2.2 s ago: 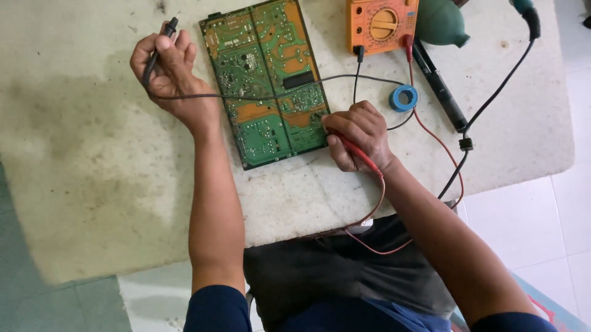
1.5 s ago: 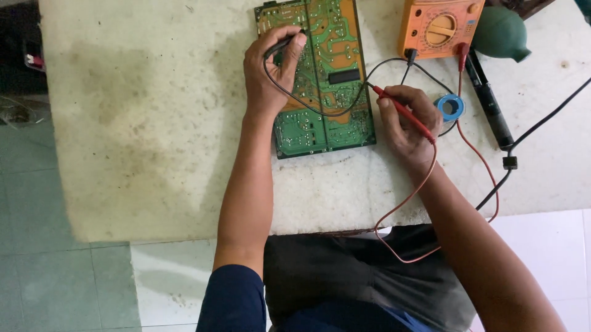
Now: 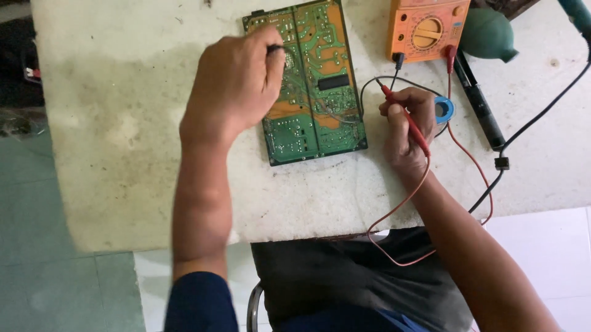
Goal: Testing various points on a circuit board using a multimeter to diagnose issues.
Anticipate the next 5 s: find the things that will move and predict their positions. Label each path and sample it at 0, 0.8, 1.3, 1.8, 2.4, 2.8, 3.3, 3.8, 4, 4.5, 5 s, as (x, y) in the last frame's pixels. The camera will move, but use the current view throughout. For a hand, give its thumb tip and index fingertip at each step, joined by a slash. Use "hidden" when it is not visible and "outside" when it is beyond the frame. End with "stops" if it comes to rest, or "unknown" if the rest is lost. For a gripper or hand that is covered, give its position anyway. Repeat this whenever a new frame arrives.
black multimeter probe: (273, 49) (263, 48) (244, 46) (190, 62) (266, 46) (273, 49) stops
red multimeter probe: (406, 119) (395, 116) (400, 118) (400, 118) (399, 119) (401, 121) (402, 122) (405, 125) (405, 125) (401, 122) (381, 166)
left hand: (276, 46)/(275, 67) (255, 19)/(263, 19) (256, 42)/(257, 29) (185, 53)/(186, 40) (278, 43)/(275, 35) (286, 48)/(284, 44) stops
right hand: (396, 109)/(395, 100) (382, 105)/(384, 96) (387, 109)/(388, 99) (387, 110)/(386, 99) (385, 109)/(385, 100) (382, 109)/(381, 105) (383, 110)/(381, 107) (379, 113)/(379, 114) (391, 120)/(381, 99) (377, 109)/(379, 102) (358, 151)/(358, 143)

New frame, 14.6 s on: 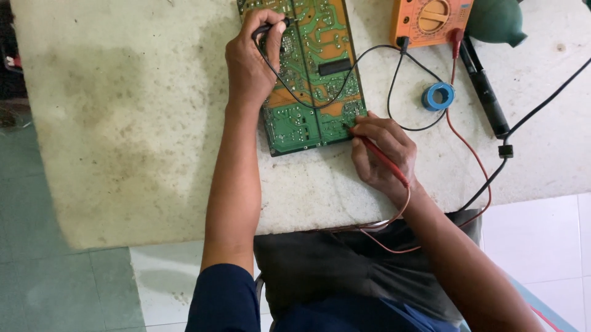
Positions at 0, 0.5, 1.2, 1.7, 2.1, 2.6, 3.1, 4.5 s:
black multimeter probe: (272, 27) (271, 26) (268, 26) (265, 23) (269, 22) (253, 16) (264, 25) (267, 25)
red multimeter probe: (380, 156) (381, 155) (382, 93) (344, 40) (340, 39) (339, 45) (352, 39) (353, 44)
left hand: (280, 25)/(280, 22) (279, 24)/(279, 23) (279, 25)/(277, 19) (273, 24)/(273, 20) (277, 20)/(276, 17) (259, 9)/(260, 4) (277, 21)/(274, 20) (279, 26)/(277, 17)
right hand: (356, 139)/(354, 132) (356, 138)/(354, 131) (358, 77)/(356, 70) (318, 30)/(320, 24) (314, 30)/(312, 25) (312, 36)/(313, 24) (324, 25)/(324, 13) (327, 34)/(323, 28)

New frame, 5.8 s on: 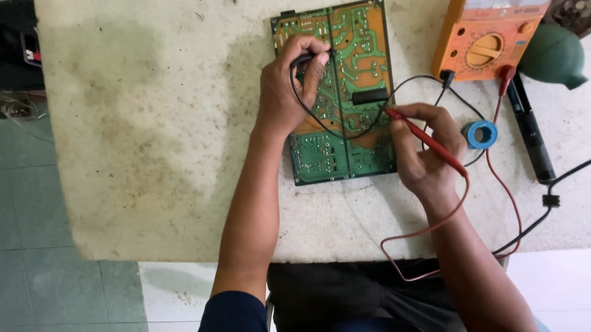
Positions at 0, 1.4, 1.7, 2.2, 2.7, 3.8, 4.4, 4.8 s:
red multimeter probe: (427, 140) (418, 151) (401, 140) (424, 161) (398, 160) stops
right hand: (400, 119)/(401, 113) (393, 133)/(393, 125) (375, 124)/(376, 115) (397, 142)/(397, 135) (374, 142)/(373, 137) stops

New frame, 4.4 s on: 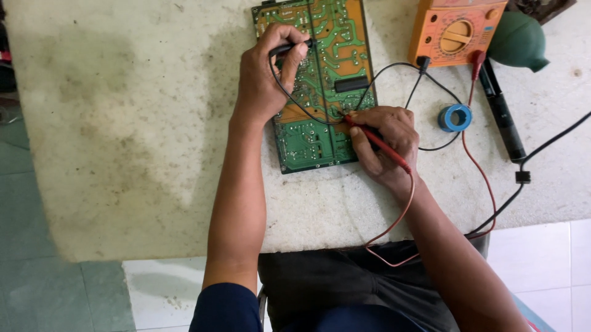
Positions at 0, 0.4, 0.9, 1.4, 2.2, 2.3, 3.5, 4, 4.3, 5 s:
black multimeter probe: (291, 47) (290, 46) (292, 49) (306, 61) (308, 60) (308, 60) (303, 106) (293, 89) (297, 93) (304, 93)
red multimeter probe: (378, 143) (377, 144) (378, 144) (376, 144) (378, 143) (378, 143) (429, 163) (399, 146) (396, 142) (391, 128)
left hand: (304, 45)/(303, 43) (302, 45)/(302, 42) (304, 46)/(300, 37) (327, 64)/(319, 56) (329, 62)/(323, 60) (329, 62)/(323, 61) (330, 114)/(324, 106) (313, 92)/(310, 88) (316, 97)/(312, 95) (322, 96)/(318, 95)
right hand: (353, 126)/(353, 122) (353, 128)/(351, 122) (354, 128)/(352, 122) (353, 127)/(352, 121) (353, 127)/(353, 122) (353, 127)/(352, 121) (431, 148)/(414, 127) (377, 129)/(376, 117) (374, 126)/(373, 114) (367, 110)/(360, 102)

